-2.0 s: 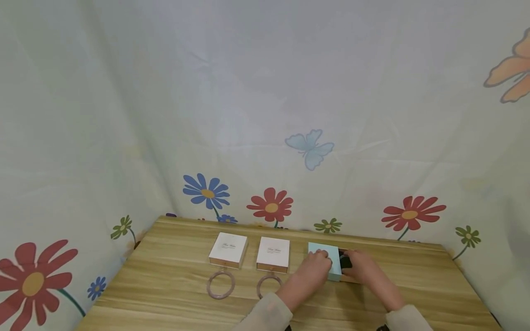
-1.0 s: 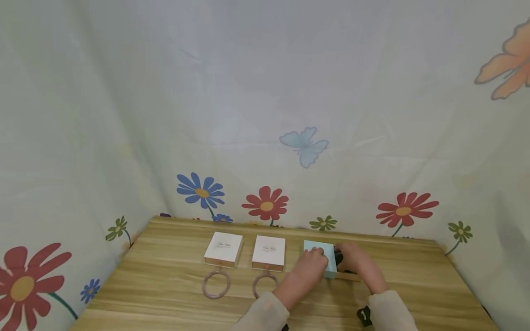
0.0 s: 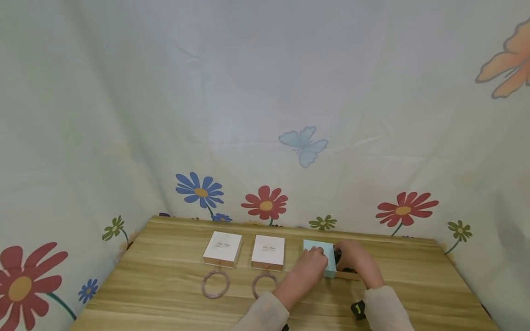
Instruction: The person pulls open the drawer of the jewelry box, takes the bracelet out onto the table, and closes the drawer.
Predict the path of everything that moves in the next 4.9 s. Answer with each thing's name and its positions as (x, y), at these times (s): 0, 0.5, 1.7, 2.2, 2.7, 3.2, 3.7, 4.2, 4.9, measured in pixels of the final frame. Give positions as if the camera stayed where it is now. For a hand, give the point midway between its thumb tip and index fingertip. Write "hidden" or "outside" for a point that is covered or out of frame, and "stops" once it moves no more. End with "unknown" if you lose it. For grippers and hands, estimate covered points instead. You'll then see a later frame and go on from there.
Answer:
translucent pale purple bracelet: hidden hidden (352, 257) (368, 258) (375, 262) (376, 266) (376, 266) hidden hidden
right hand: (330, 260) (333, 261) (337, 258) (351, 256) (355, 257) (358, 262) (358, 263) (359, 263) (358, 258)

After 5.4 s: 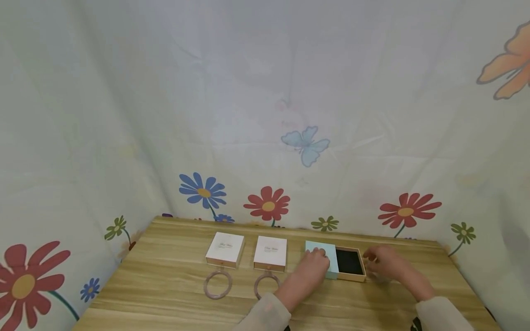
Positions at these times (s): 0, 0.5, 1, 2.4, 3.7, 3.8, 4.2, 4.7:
right hand: (358, 259) (356, 261) (355, 261) (355, 260) (346, 260) (345, 260) (341, 259) (329, 259)

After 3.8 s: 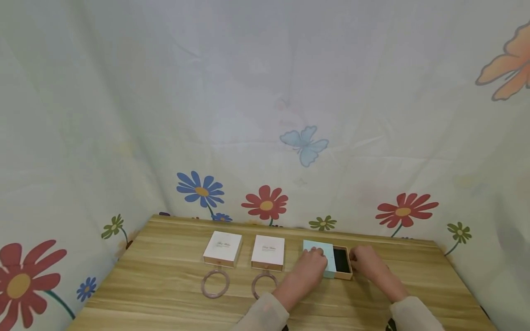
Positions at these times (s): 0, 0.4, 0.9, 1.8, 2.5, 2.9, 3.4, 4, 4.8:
right hand: (343, 259) (339, 259) (327, 258) (327, 259) (327, 259) (332, 261) (336, 262) (338, 262) unknown

